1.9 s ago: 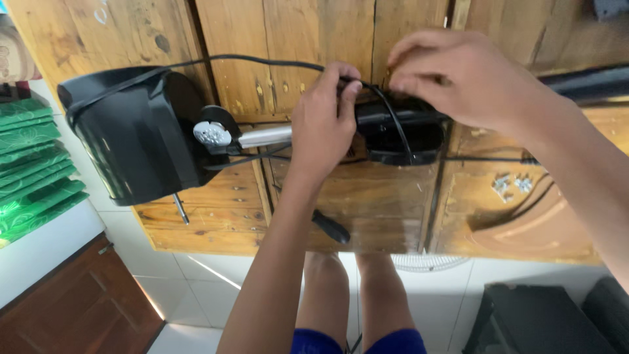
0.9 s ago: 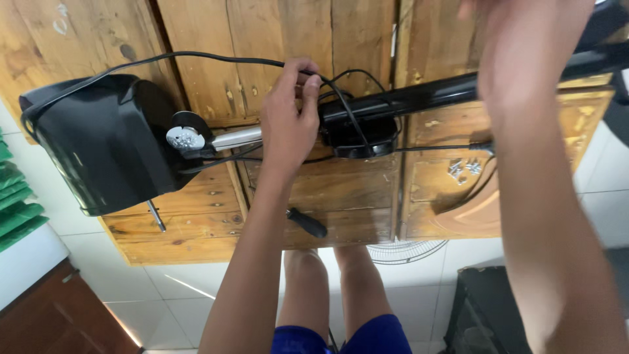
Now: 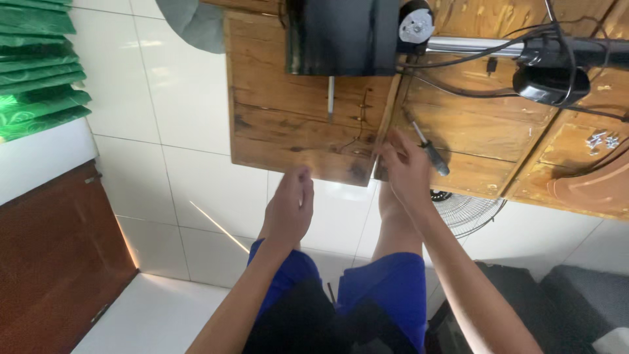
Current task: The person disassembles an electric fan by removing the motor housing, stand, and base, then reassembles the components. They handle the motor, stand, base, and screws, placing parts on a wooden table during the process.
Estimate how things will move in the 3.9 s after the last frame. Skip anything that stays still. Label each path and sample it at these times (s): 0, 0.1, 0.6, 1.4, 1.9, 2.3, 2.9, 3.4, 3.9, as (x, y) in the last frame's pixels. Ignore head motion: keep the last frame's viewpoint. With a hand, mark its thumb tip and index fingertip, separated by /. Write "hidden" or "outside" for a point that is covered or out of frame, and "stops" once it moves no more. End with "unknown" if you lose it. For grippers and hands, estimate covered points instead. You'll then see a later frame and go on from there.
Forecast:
left hand: (310, 184)/(310, 175) (296, 220)/(297, 211) (224, 260)/(228, 246) (216, 256)/(216, 248) (200, 247)/(204, 234) (21, 112)/(30, 109) outside outside outside
right hand: (385, 148)/(384, 134) (378, 193)/(377, 188) (325, 304)/(335, 290) outside/(279, 346) (198, 294)/(215, 289) (104, 206)/(121, 199) (176, 130)/(193, 126) outside/(395, 26) outside

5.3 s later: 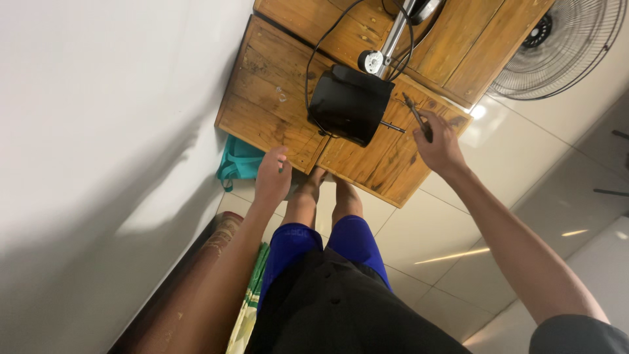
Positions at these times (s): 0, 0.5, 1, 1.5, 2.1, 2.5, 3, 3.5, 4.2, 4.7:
black fan motor housing: (349, 104) (349, 104) (369, 102) (352, 97) (328, 90) stops
black-handled screwdriver: (419, 118) (440, 141) (457, 136) (470, 122) outside outside (447, 6) stops
left hand: (287, 161)/(286, 149) (309, 159)/(304, 148) (345, 91)/(325, 107) (338, 80)/(321, 94) outside outside (413, 11)/(406, 3) (388, 9)/(365, 0) (377, 39)/(373, 23) outside
right hand: (418, 131)/(422, 116) (440, 154)/(444, 126) (457, 141)/(456, 123) (468, 124)/(459, 121) (523, 18)/(518, 18) (471, 3)/outside outside outside (402, 87)/(408, 87) outside

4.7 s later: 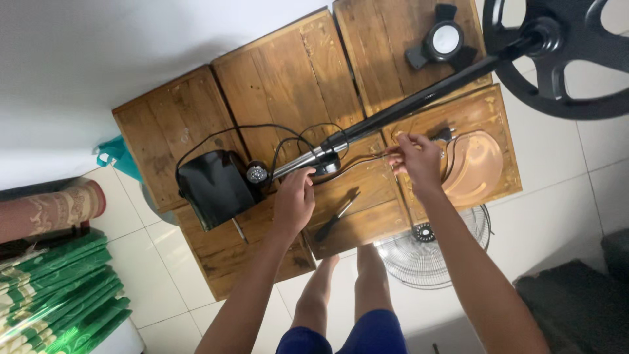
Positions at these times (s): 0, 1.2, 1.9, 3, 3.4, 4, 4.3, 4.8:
black fan motor housing: (216, 187) (216, 187) (213, 197) (209, 213) (214, 231) (238, 296) (229, 298) (228, 255)
fan stand pole with round base: (418, 101) (421, 110) (398, 122) (406, 129) (464, 159) (618, 317) outside outside
black switch box with cable: (325, 166) (325, 166) (336, 179) (337, 177) (355, 210) (394, 284) (422, 339) (426, 317)
left hand: (308, 180)/(312, 167) (319, 149)/(310, 167) (314, 171)/(307, 168) (318, 182)/(313, 179) (339, 214)/(333, 209) (412, 345)/(401, 327) outside (309, 344)/(326, 308)
right hand: (400, 135)/(395, 138) (379, 145)/(373, 127) (345, 167)/(351, 155) (348, 173)/(345, 154) (371, 209)/(366, 182) (451, 326)/(443, 298) (443, 351)/(434, 313) outside/(451, 321)

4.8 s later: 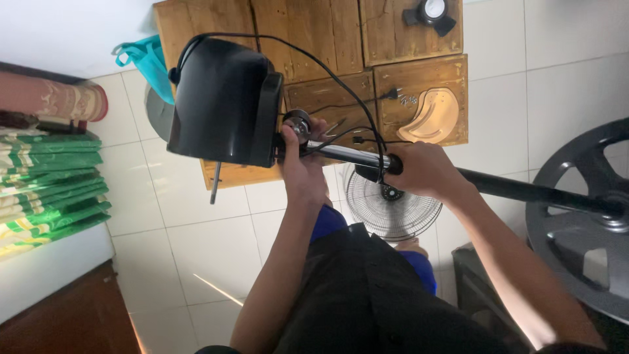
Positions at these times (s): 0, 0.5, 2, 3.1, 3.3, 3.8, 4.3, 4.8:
black fan motor housing: (226, 103) (251, 131) (234, 65) (236, 38) (243, 31) (249, 8) outside outside
fan stand pole with round base: (482, 183) (509, 181) (461, 147) (466, 136) (465, 130) (451, 120) (430, 110) (417, 113)
black switch box with cable: (369, 172) (391, 175) (353, 142) (362, 128) (360, 122) (362, 116) (358, 106) (352, 103)
left hand: (288, 133)/(303, 123) (307, 137)/(317, 129) (260, 88)/(286, 89) (267, 64)/(283, 68) (270, 60)/(288, 65) (274, 42)/(291, 48) (282, 21)/(295, 31) (280, 22)/(295, 32)
right hand: (386, 177)/(386, 157) (408, 178)/(413, 166) (371, 146)/(380, 139) (381, 132)/(389, 125) (379, 128)/(386, 122) (377, 118)/(384, 111) (373, 112)/(380, 109) (365, 108)/(376, 110)

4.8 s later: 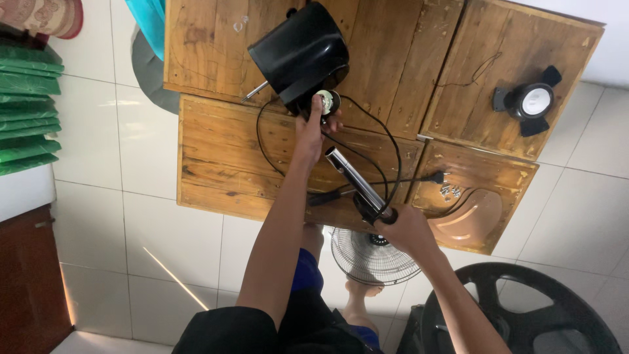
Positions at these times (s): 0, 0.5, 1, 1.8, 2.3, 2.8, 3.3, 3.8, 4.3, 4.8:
black fan motor housing: (300, 55) (305, 56) (352, 121) stops
fan stand pole with round base: (432, 261) (425, 253) (431, 255) (453, 274) (526, 278) (538, 277) (521, 272) (542, 269) (563, 259) (606, 266)
black switch box with cable: (366, 208) (361, 211) (366, 214) (370, 231) (424, 259) (428, 266) (399, 247) (383, 208) (407, 190) (465, 202)
left hand: (317, 95)/(331, 106) (325, 100)/(334, 109) (318, 140)/(321, 134) (390, 248)/(387, 235) (415, 256)/(414, 251) (404, 256)/(399, 251) (355, 240)/(360, 242) (331, 197)/(335, 200) (361, 182)/(351, 183) (557, 259)/(566, 244)
right hand: (378, 225)/(389, 229) (372, 226)/(383, 231) (373, 226)/(384, 222) (388, 236)/(399, 230) (431, 255)/(435, 244) (435, 254)/(437, 246) (464, 235)/(473, 236) (520, 235)/(525, 235) (557, 241)/(560, 241) (587, 249)/(597, 252)

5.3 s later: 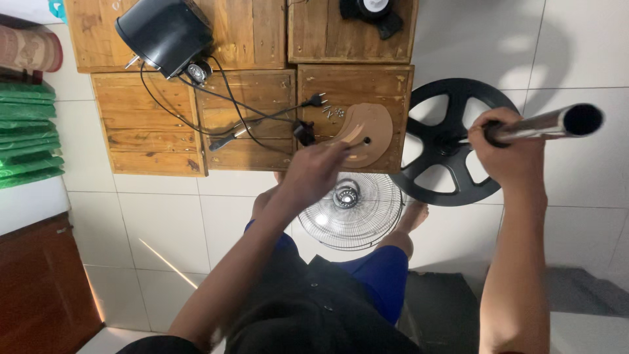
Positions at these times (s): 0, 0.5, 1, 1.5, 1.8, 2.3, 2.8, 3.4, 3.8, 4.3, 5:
fan stand pole with round base: (472, 138) (464, 141) (463, 142) (499, 136) (551, 128) (616, 125) (617, 116) (529, 117) (503, 115) (529, 109) (541, 100)
black switch box with cable: (303, 133) (217, 93) (247, 59) (280, 77) (280, 77) (280, 77) (280, 77) (280, 77) hidden hidden hidden
left hand: (344, 156)/(347, 150) (180, 60)/(184, 56) (257, 86)/(255, 77) (297, 132)/(302, 105) (437, 169)/(455, 149) (597, 150)/(603, 118) (555, 111)/(550, 120) (541, 136)/(512, 145) (512, 150)/(494, 148) (536, 152)/(520, 150) (541, 103)/(534, 117)
right hand: (470, 129)/(474, 128) (463, 138)/(465, 136) (456, 144)/(459, 136) (494, 148)/(501, 139) (546, 136)/(557, 128) (616, 138)/outside (617, 203)/(599, 189) (569, 137)/(545, 141) (565, 115)/(567, 100) (547, 122)/(528, 139) outside/(622, 122)

